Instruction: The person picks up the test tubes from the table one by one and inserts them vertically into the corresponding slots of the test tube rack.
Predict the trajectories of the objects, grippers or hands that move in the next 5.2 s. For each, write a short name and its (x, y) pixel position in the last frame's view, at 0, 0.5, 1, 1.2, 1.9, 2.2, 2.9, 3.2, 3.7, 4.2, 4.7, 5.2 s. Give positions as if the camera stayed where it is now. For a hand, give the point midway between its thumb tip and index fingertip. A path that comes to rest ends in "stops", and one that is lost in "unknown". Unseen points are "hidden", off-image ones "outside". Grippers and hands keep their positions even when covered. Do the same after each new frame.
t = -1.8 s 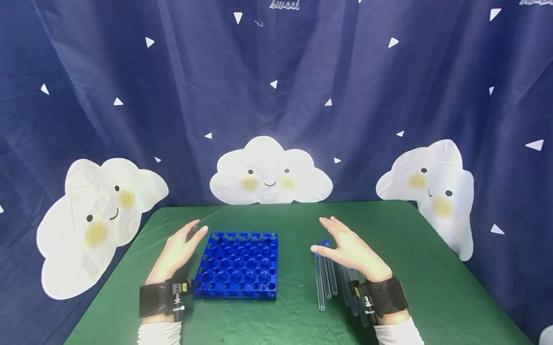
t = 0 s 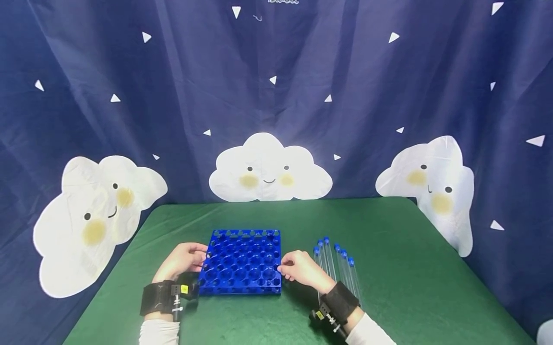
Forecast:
blue test tube rack: (243, 262) (250, 263) (263, 266) (268, 267) (276, 271) stops
clear test tube with blue cap: (357, 287) (357, 287) (357, 287) (357, 287) (357, 287) (357, 287) (357, 287) (356, 296) (354, 295) (355, 294) (356, 289) (351, 277)
left hand: (204, 256) (211, 259) (222, 261) (228, 263) (237, 265) (236, 271) (235, 289) (234, 299) stops
right hand: (279, 273) (288, 273) (301, 277) (307, 279) (318, 278) (331, 264) (356, 264) (355, 271) (353, 275) (352, 274) (355, 268) (352, 252)

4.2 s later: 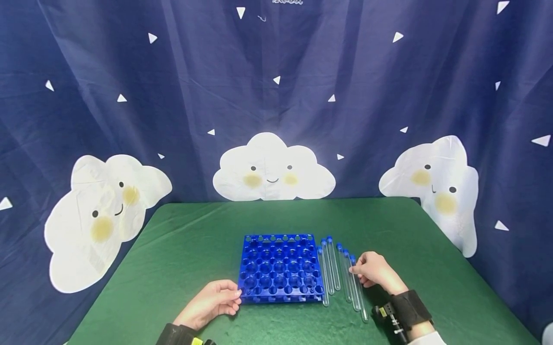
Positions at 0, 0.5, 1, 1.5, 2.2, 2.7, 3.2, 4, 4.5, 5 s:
clear test tube with blue cap: (359, 287) (361, 283) (357, 269) (336, 255) (311, 241) (290, 242) (277, 241) (258, 241) (251, 241) (248, 244)
right hand: (355, 274) (358, 267) (355, 251) (337, 236) (312, 224) (292, 226) (280, 229) (262, 231) (255, 231) (250, 233)

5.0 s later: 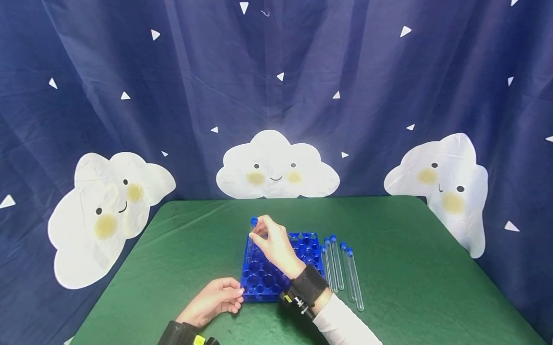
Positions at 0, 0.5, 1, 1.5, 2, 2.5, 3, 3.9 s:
right hand: (252, 231) (247, 238) (244, 238) (244, 239) (249, 242) (275, 240) (308, 241) (349, 256)

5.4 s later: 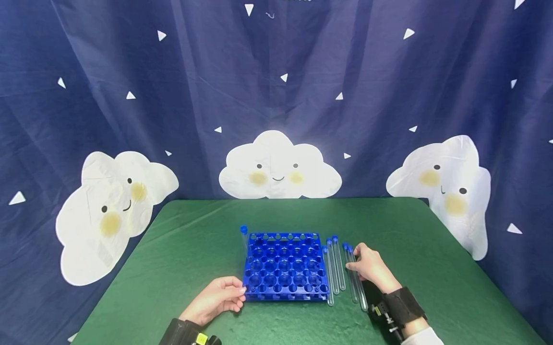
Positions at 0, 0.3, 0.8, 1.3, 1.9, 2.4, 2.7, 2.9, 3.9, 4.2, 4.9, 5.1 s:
clear test tube with blue cap: (358, 279) (358, 277) (356, 265) (344, 246) (319, 234) (292, 233) (278, 235) (273, 236) (263, 246) stops
right hand: (353, 264) (353, 260) (352, 247) (343, 229) (318, 220) (291, 221) (276, 225) (272, 225) (261, 237) (260, 238) (261, 240) (264, 241)

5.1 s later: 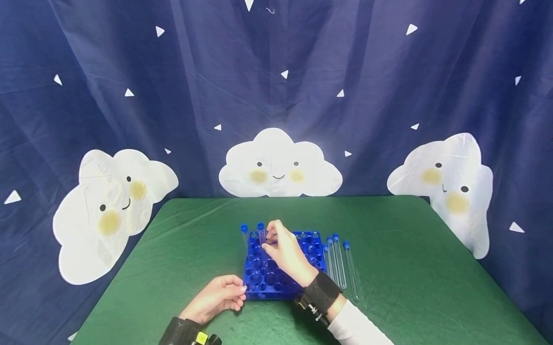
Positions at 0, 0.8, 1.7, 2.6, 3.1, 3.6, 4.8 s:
clear test tube with blue cap: (352, 271) (352, 271) (352, 271) (350, 273) (351, 270) (350, 265) (336, 242)
right hand: (265, 240) (302, 240) (341, 244) (343, 260) (343, 256) (344, 249) (331, 226)

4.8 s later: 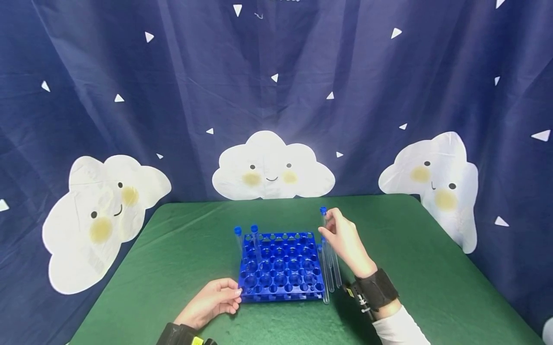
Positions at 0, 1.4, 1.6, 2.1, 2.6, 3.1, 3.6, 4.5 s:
clear test tube with blue cap: (327, 240) (279, 236) (275, 238) (272, 242) (271, 247) stops
right hand: (324, 226) (278, 227) (273, 229) (269, 234) (269, 240) (269, 241) (269, 242) (291, 242)

